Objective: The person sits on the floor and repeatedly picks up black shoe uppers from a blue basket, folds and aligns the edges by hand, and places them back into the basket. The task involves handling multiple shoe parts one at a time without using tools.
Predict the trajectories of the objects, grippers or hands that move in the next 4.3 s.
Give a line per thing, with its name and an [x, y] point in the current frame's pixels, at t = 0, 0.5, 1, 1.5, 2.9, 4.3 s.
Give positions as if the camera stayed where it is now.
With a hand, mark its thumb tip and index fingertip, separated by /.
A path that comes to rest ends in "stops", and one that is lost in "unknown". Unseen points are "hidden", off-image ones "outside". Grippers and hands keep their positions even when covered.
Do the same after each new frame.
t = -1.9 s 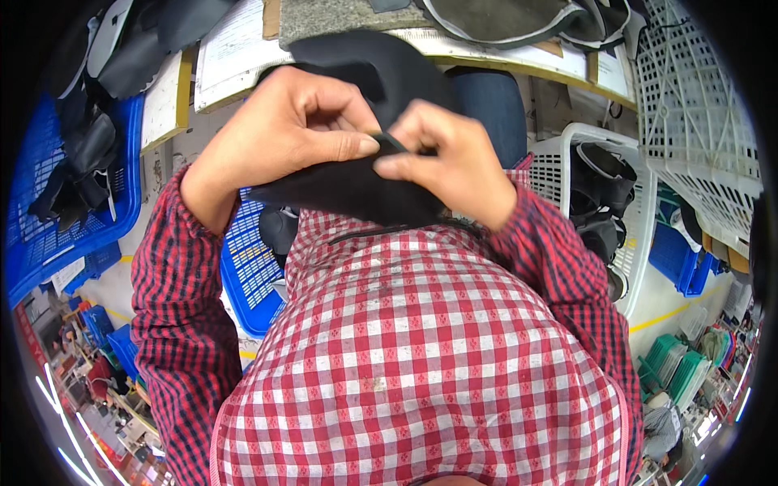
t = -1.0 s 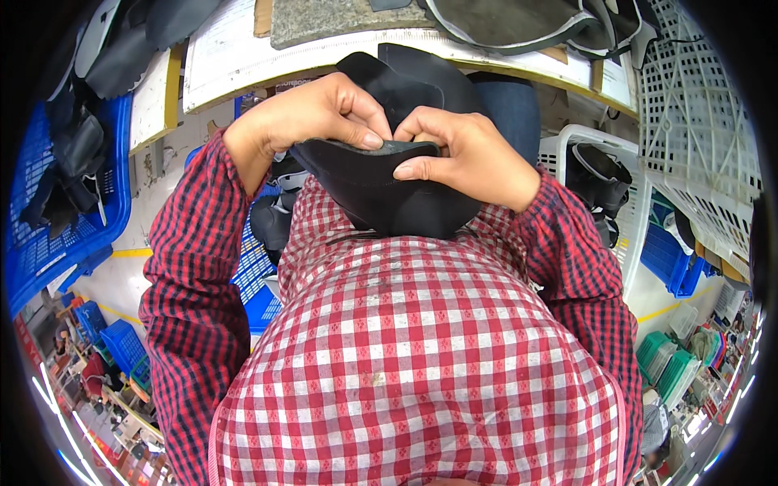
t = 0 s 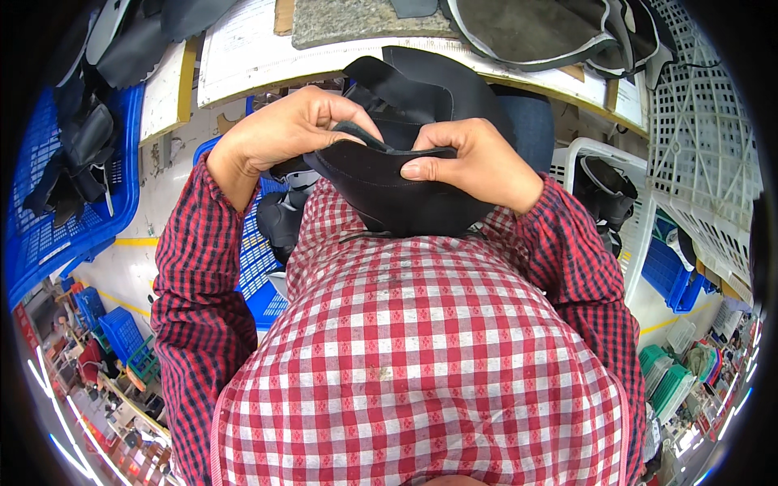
black leather shoe upper: [404, 164] [401, 167] [403, 161] [399, 168] [396, 171] [407, 148]
left hand: [362, 149]/[377, 145] [365, 140]/[377, 140] [360, 163]/[362, 149] [357, 162]/[361, 142] [372, 167]/[358, 153] [373, 134]/[371, 138]
right hand: [402, 176]/[412, 168] [390, 171]/[398, 161] [404, 173]/[405, 159] [383, 167]/[398, 154] [395, 146]/[400, 141] [372, 172]/[394, 149]

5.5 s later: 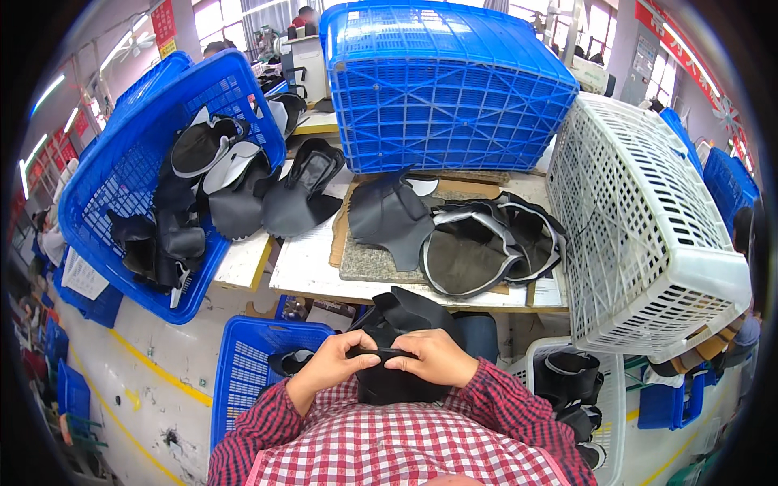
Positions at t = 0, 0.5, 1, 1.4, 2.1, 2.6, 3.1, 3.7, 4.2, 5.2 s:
black leather shoe upper: [399, 352] [406, 347] [400, 344] [390, 349] [344, 345] [305, 327] [397, 336] [388, 336] [413, 324] [396, 330]
left hand: [378, 361]/[376, 355] [399, 383]/[394, 368] [393, 367]/[385, 358] [376, 357]/[374, 346] [254, 299]/[264, 294] [271, 291]/[276, 286] [366, 330]/[373, 324] [377, 303]/[369, 311] [362, 411]/[386, 393] [378, 338]/[384, 332]
right hand: [391, 365]/[399, 355] [405, 372]/[409, 365] [400, 356]/[402, 351] [391, 367]/[392, 349] [405, 319]/[400, 327] [352, 334]/[354, 296] [381, 352]/[373, 320] [401, 379]/[394, 328] [460, 323]/[452, 310] [460, 357]/[444, 342]

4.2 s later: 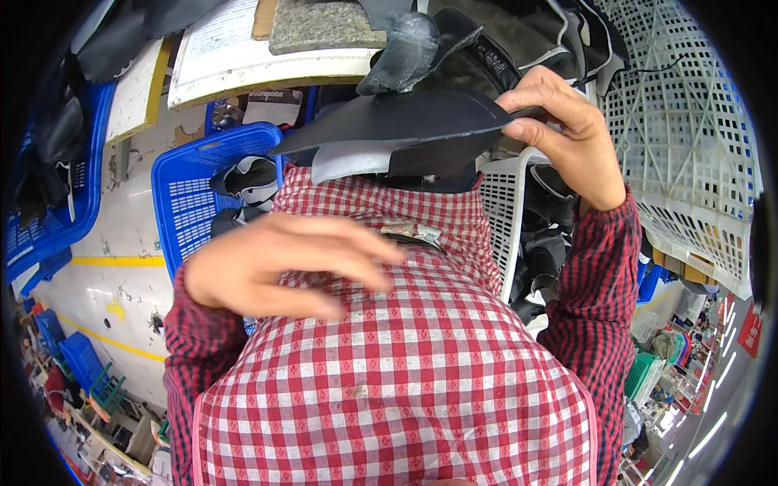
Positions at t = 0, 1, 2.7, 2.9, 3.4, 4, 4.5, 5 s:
black leather shoe upper: [413, 122] [386, 135] [330, 157] [342, 149] [354, 178] [365, 172] [376, 173] [364, 165]
left hand: [344, 308]/[381, 272] [348, 151]/[362, 141] [338, 181]/[342, 146] [293, 134]/[289, 93] [346, 166]/[349, 156] [345, 182]/[335, 148] [336, 167]/[339, 153] [327, 210]/[335, 205]
right hand: [501, 131]/[493, 107] [496, 190]/[488, 170] [354, 179]/[360, 167] [359, 169]/[366, 161] [364, 174]/[359, 158] [367, 166]/[363, 150] [366, 167]/[357, 151] [358, 168]/[351, 151]

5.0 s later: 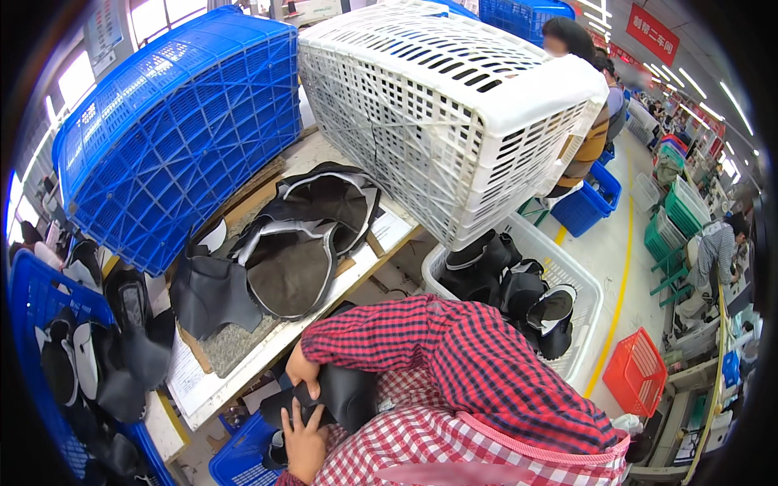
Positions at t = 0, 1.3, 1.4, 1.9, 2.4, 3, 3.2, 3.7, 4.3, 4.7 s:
black leather shoe upper: [326, 395] [336, 405] [341, 406] [340, 403] [340, 404] [342, 402] [342, 402] [341, 403] [332, 397] [334, 395]
left hand: [329, 435]/[331, 428] [313, 398]/[318, 385] [317, 382]/[322, 378] [319, 392]/[320, 385] [318, 391]/[320, 384] [320, 394]/[319, 382] [319, 394]/[319, 383] [320, 394]/[319, 384] [320, 402]/[319, 394] [332, 395]/[330, 391]
right hand: [322, 400]/[314, 392] [338, 381]/[329, 372] [340, 382]/[330, 376] [338, 377]/[329, 368] [337, 379]/[328, 368] [333, 378]/[327, 364] [334, 376]/[327, 362] [333, 378]/[327, 365] [342, 374]/[331, 355] [338, 372]/[333, 357]

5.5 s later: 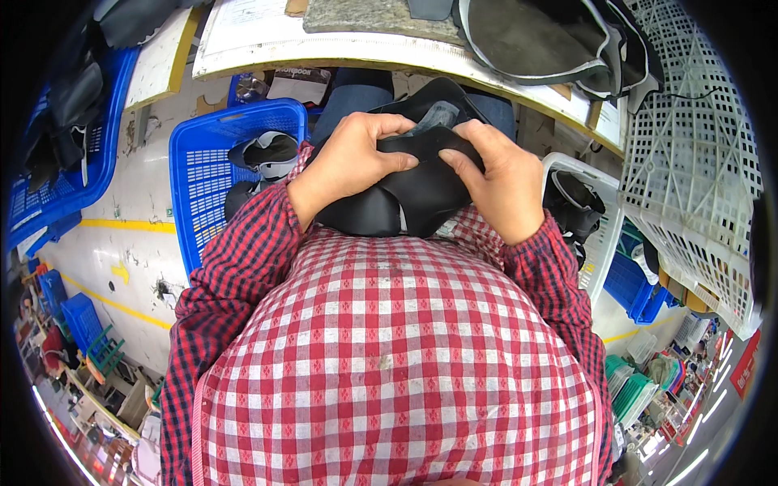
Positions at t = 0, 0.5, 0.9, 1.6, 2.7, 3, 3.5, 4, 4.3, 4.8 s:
black leather shoe upper: [407, 173] [402, 172] [402, 170] [405, 169] [421, 180] [417, 168] [382, 114] outside stops
black leather shoe upper: [430, 9] [430, 9] [430, 9] [430, 9] [430, 9] [430, 9] [430, 9] [430, 9] outside outside
left hand: [414, 164]/[420, 140] [415, 138]/[424, 135] [424, 123]/[425, 126] [427, 129]/[442, 125] [439, 152]/[422, 142] [407, 161]/[407, 153] [324, 132]/[310, 112] unknown
right hand: [449, 154]/[460, 134] [453, 160]/[467, 149] [452, 157]/[459, 138] [451, 155]/[479, 129] [453, 141]/[461, 132] [467, 141]/[462, 137] [474, 150]/[519, 114] [398, 117]/[401, 99] [437, 86]/[444, 52] [440, 6]/[478, 1]

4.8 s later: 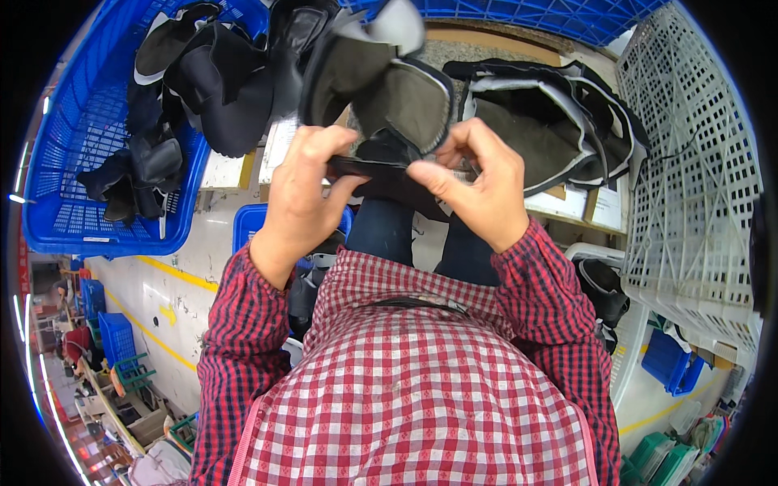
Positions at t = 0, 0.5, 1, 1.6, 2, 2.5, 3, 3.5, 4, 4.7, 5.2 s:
black leather shoe upper: [379, 115] [431, 143] [411, 137] [420, 119] [376, 122] [407, 137] [399, 143] [391, 140] [385, 83] [400, 133] [394, 141]
left hand: [354, 173]/[347, 132] [390, 214]/[407, 203] [328, 173]/[319, 153] [361, 170]/[357, 147] [348, 182]/[350, 166] [336, 191]/[342, 185] [364, 209]/[369, 190] [363, 216]/[363, 202] [333, 145]/[339, 111] [384, 139]/[401, 136] [398, 187]/[395, 163]
right hand: [419, 165]/[449, 151] [461, 137]/[462, 140] [551, 107]/[542, 116] [443, 194]/[421, 189] [457, 170]/[432, 126] [437, 162]/[419, 140] [423, 191]/[411, 178] [436, 212]/[419, 192] [422, 164]/[418, 143] [439, 109]/[434, 110] [439, 133]/[432, 134]

